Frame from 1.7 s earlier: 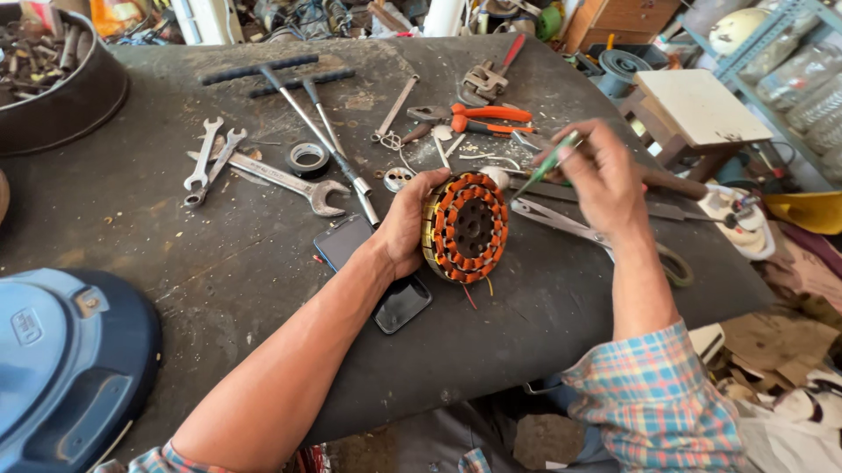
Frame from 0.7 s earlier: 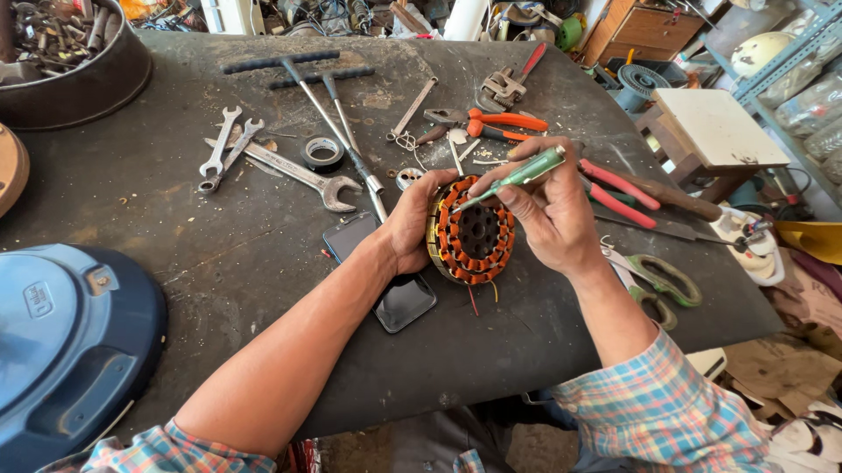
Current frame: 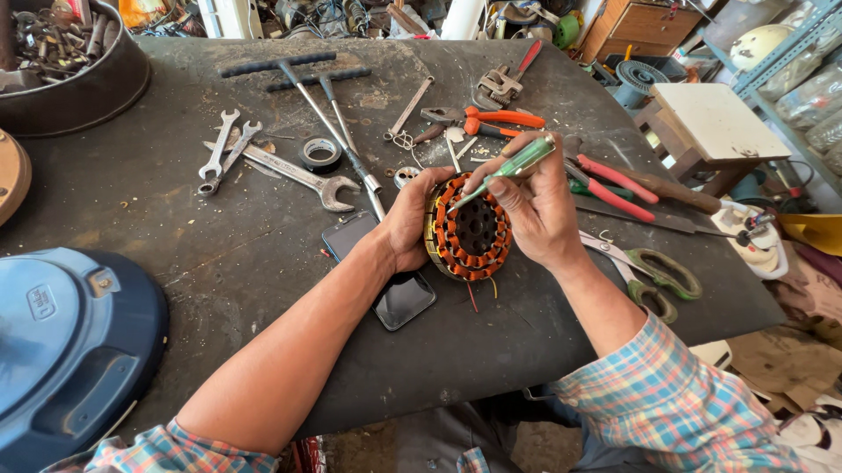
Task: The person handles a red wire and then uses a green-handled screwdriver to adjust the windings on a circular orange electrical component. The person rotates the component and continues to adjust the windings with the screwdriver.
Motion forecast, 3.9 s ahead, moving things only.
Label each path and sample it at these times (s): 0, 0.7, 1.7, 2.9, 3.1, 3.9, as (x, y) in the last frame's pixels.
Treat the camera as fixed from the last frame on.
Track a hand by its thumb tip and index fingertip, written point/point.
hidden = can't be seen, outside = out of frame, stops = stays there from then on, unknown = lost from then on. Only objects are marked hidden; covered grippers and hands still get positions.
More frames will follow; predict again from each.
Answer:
green-handled screwdriver: (507, 171) (494, 175) (489, 193) (495, 210) (493, 221) (512, 216)
right hand: (493, 181)/(508, 155) (473, 189)/(483, 162) (467, 204)/(482, 176) (471, 221)/(483, 199) (467, 234)/(479, 218) (486, 233)/(501, 197)

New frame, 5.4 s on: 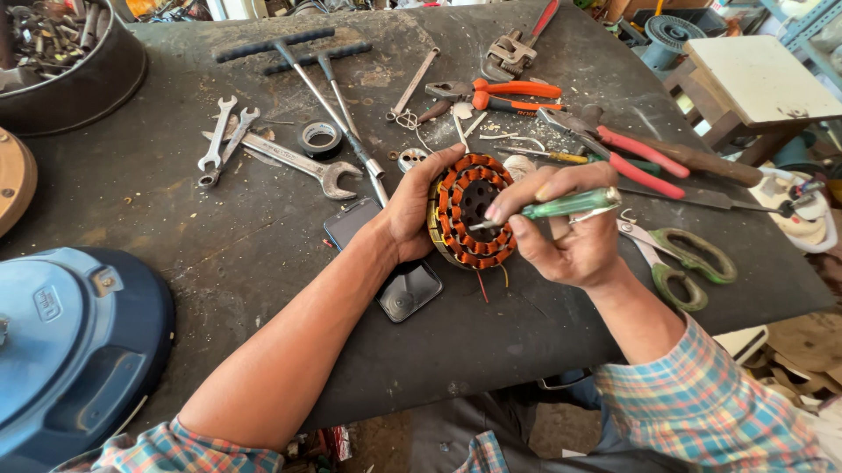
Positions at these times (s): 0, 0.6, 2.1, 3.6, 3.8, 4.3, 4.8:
green-handled screwdriver: (549, 209) (518, 228) (511, 221) (519, 234) (518, 230) (522, 235) (573, 202)
right hand: (515, 218)/(552, 187) (486, 240)/(510, 216) (480, 233)/(505, 214) (488, 246)/(511, 224) (486, 246)/(490, 228) (486, 251)/(491, 236) (541, 202)/(546, 196)

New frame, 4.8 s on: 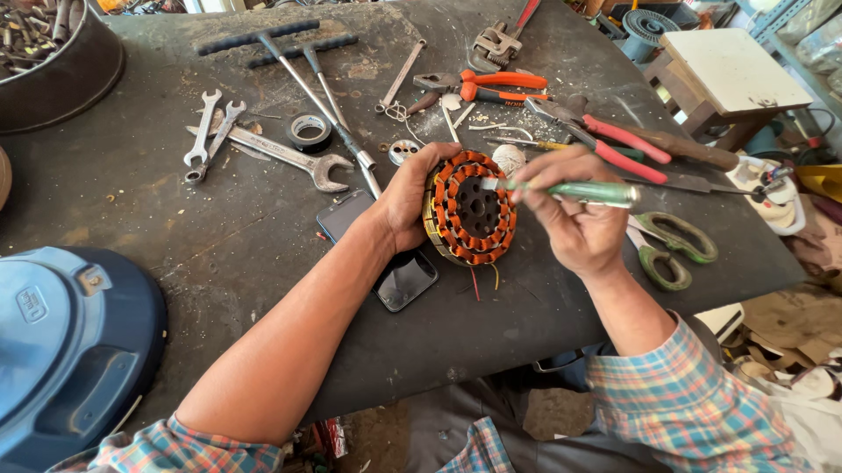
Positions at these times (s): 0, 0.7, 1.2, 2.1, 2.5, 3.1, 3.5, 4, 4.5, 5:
circular stator with orange windings: (470, 209) (470, 209) (470, 233) stops
green-handled screwdriver: (563, 189) (507, 202) (592, 218) (526, 265) (514, 264) (493, 245) (490, 250) (489, 266) (477, 250) (500, 245)
left hand: (452, 145)/(492, 167) (434, 131)/(469, 128) (446, 133)/(485, 150) (452, 134)/(488, 149) (449, 134)/(487, 150) (441, 123)/(485, 161) (436, 122)/(482, 165) (435, 123)/(481, 165) (432, 121)/(482, 164) (440, 122)/(485, 161)
right hand: (532, 190)/(536, 184) (490, 198)/(474, 153) (553, 200)/(553, 171) (490, 265)/(520, 246) (477, 263)/(503, 247) (462, 252)/(477, 235) (460, 256)/(477, 243) (458, 263)/(477, 254) (452, 258)/(465, 242) (468, 252)/(484, 233)

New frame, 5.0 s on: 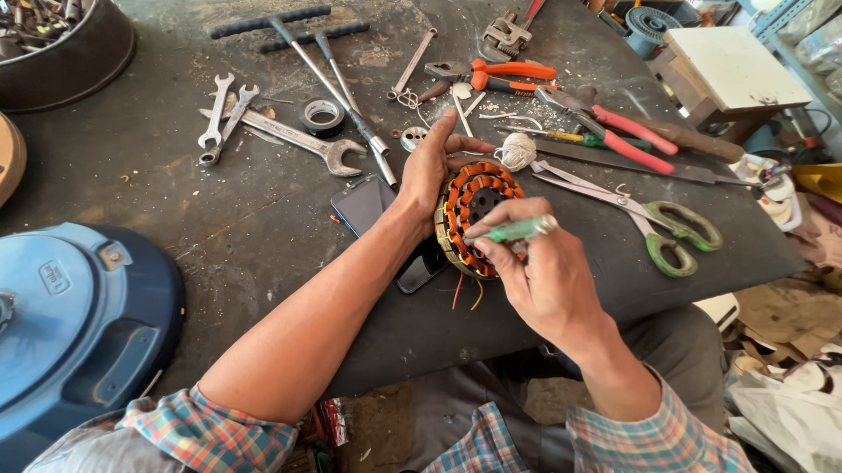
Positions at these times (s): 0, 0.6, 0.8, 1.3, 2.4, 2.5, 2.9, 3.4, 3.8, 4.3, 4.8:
green-handled screwdriver: (510, 231) (577, 262) (557, 268) (547, 270) (523, 267) (522, 280) (523, 256) (523, 232) (530, 237) (572, 258) (521, 326)
right hand: (479, 237)/(496, 219) (539, 260)/(570, 242) (520, 267)/(547, 253) (510, 268)/(534, 257) (489, 263)/(507, 252) (482, 267)/(503, 256) (486, 254)/(506, 241) (491, 242)/(507, 229) (492, 247)/(509, 233) (535, 252)/(554, 248) (491, 295)/(505, 302)

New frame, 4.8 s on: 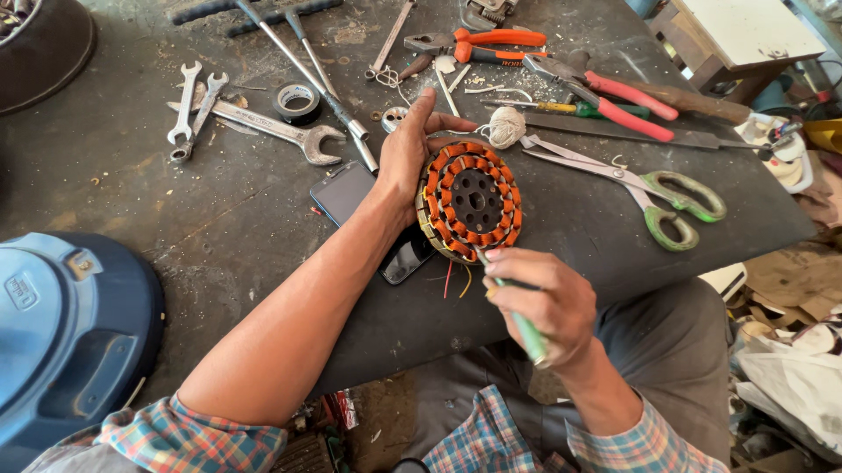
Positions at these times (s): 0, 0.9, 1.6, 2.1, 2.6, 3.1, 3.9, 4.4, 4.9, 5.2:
green-handled screwdriver: (516, 311) (542, 303) (574, 274) (515, 251) (505, 263) (561, 239) (544, 233) (528, 235) (536, 244) (525, 260)
left hand: (425, 90)/(473, 129) (425, 91)/(471, 130) (424, 89)/(471, 128) (413, 89)/(454, 115) (445, 97)/(497, 129) (455, 112)/(490, 130) (455, 111)/(498, 128) (470, 128)/(498, 128) (465, 117)/(499, 130) (464, 117)/(499, 131)
right hand: (484, 280)/(497, 288) (505, 275)/(518, 280) (535, 254)/(549, 251) (494, 256)/(500, 216) (484, 258)/(498, 218) (532, 235)/(536, 210) (527, 238)/(550, 206) (509, 242)/(564, 216) (509, 250)/(563, 227) (496, 260)/(547, 244)

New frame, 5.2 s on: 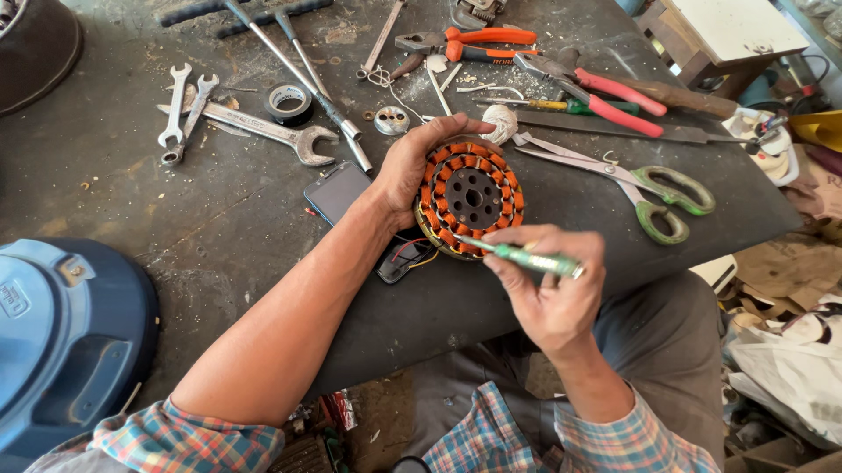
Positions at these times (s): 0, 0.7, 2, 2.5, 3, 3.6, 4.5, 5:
green-handled screwdriver: (520, 256) (520, 256) (503, 222) (489, 226) (484, 222) (493, 201) (492, 198) (502, 195)
right hand: (491, 258)/(541, 240) (483, 253)/(507, 241) (470, 234)/(485, 217) (464, 239)/(473, 220) (462, 238)/(472, 218) (465, 225)/(476, 201) (464, 222)/(475, 204) (471, 217)/(479, 203)

